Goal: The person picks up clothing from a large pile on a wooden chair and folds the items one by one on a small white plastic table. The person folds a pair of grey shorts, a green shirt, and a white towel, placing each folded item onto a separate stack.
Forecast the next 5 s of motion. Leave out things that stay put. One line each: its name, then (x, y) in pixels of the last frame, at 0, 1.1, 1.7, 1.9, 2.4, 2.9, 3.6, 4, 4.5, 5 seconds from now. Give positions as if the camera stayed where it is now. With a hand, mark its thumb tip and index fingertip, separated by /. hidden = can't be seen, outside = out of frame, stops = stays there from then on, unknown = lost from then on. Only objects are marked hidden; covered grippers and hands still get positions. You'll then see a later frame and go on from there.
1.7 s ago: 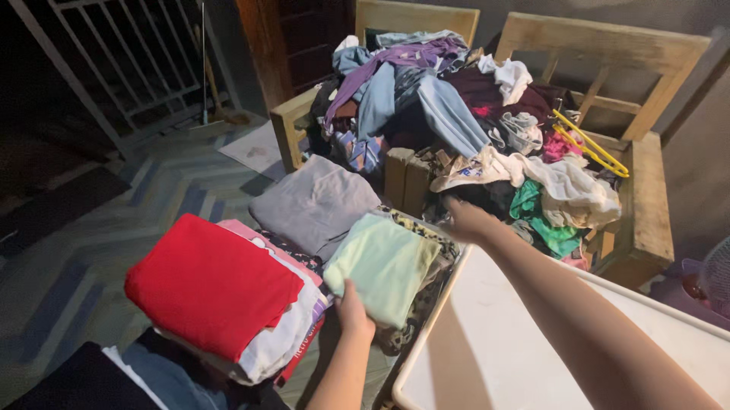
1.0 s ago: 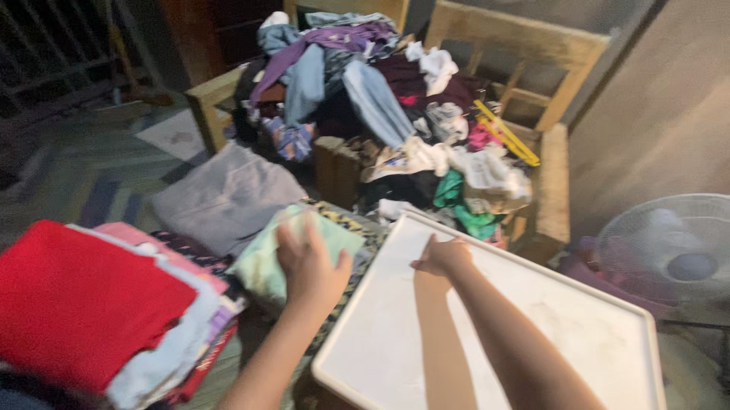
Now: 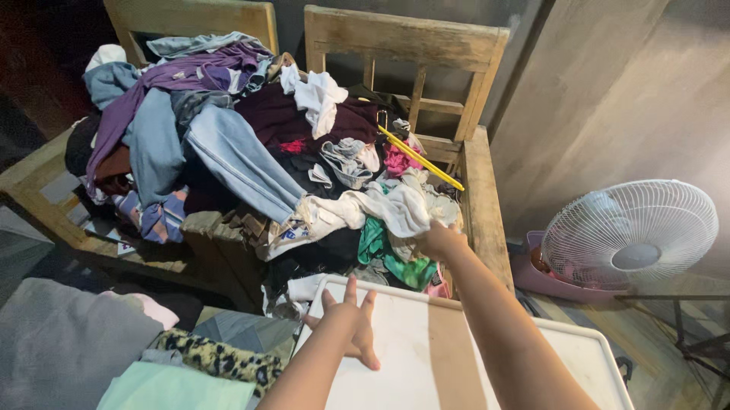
white towel with blue print: (371, 212) (462, 183) (512, 371) outside (518, 353) (513, 362) (504, 226) (463, 399) outside outside
left hand: (380, 372)/(370, 295) (358, 351)/(354, 297) (506, 262)/(512, 246) (487, 284)/(489, 279) (370, 235)/(373, 232) (440, 225)/(428, 228) (375, 71)/(381, 88) outside outside (399, 337)/(380, 318)
right hand: (418, 238)/(425, 218) (524, 84)/(512, 82) (555, 216)/(518, 204) (481, 337)/(456, 308) (694, 254)/(688, 202) outside outside outside outside (523, 359)/(536, 360)

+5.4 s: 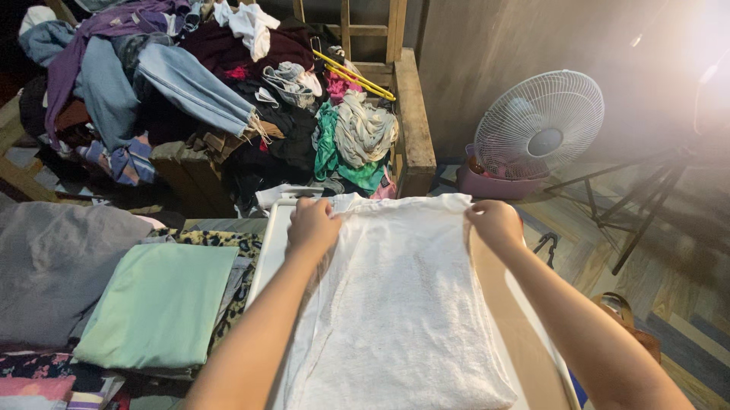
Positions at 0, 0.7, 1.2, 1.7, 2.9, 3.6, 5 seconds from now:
white towel with blue print: (397, 296) (398, 285) (403, 286) (397, 267) (414, 146) (404, 291) (402, 293)
left hand: (340, 218)/(328, 213) (336, 219)/(317, 206) (328, 304)/(305, 293) (305, 272)/(299, 261) (275, 14)/outside (303, 397)/(318, 381) (335, 210)/(333, 200)
right hand: (467, 214)/(473, 211) (466, 208)/(480, 198) (473, 283)/(491, 293) (497, 245)/(491, 239) outside (523, 337)/(518, 334) (464, 214)/(465, 215)

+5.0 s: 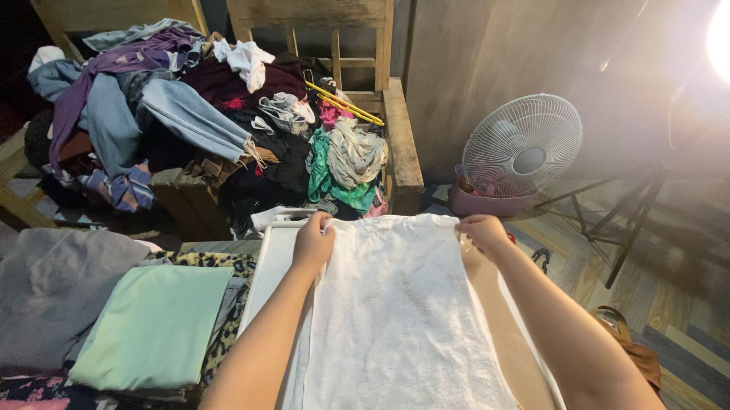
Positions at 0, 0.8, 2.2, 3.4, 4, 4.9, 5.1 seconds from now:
white towel with blue print: (399, 307) (391, 309) (380, 301) (386, 302) (399, 308) (393, 271) (393, 271)
left hand: (332, 227)/(329, 217) (350, 243)/(344, 241) (318, 258)/(302, 237) (285, 403)/(309, 387) (292, 407)/(299, 396) (325, 271)/(310, 229) (324, 281)/(323, 245)
right hand: (457, 227)/(458, 229) (436, 215)/(444, 215) (433, 249)/(447, 224) (484, 382)/(471, 355) (545, 369)/(518, 365) (458, 220)/(462, 221) (462, 222)/(468, 222)

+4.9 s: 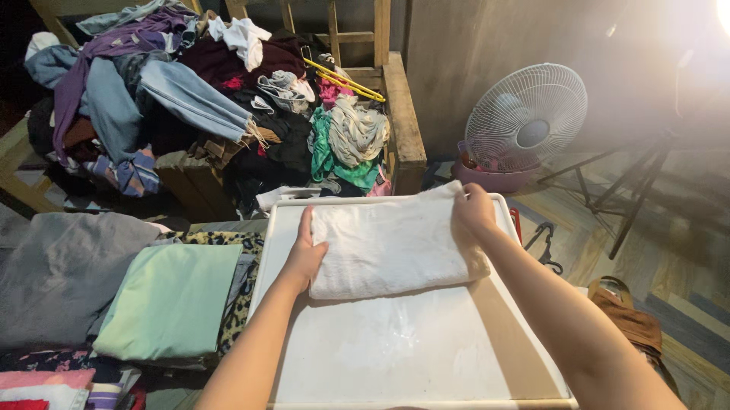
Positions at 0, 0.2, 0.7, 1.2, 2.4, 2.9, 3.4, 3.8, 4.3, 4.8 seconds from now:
white towel with blue print: (394, 245) (394, 244) (395, 247) (397, 248) (401, 143) (396, 269) (396, 241) (390, 243) (389, 246) (400, 249)
left hand: (327, 246)/(310, 206) (326, 256)/(324, 221) (365, 241)/(360, 217) (370, 246)/(350, 222) (340, 126)/(348, 106) (353, 331)/(361, 325) (362, 232)/(349, 220) (357, 263)/(344, 230) (388, 249)/(375, 220) (390, 249)/(371, 218)
right hand: (457, 192)/(461, 193) (461, 194)/(467, 195) (373, 233)/(375, 212) (443, 222)/(474, 196) (466, 121)/(465, 107) (485, 320)/(460, 313) (435, 218)/(439, 213) (430, 222)/(439, 203) (393, 232)/(405, 201) (417, 229)/(445, 229)

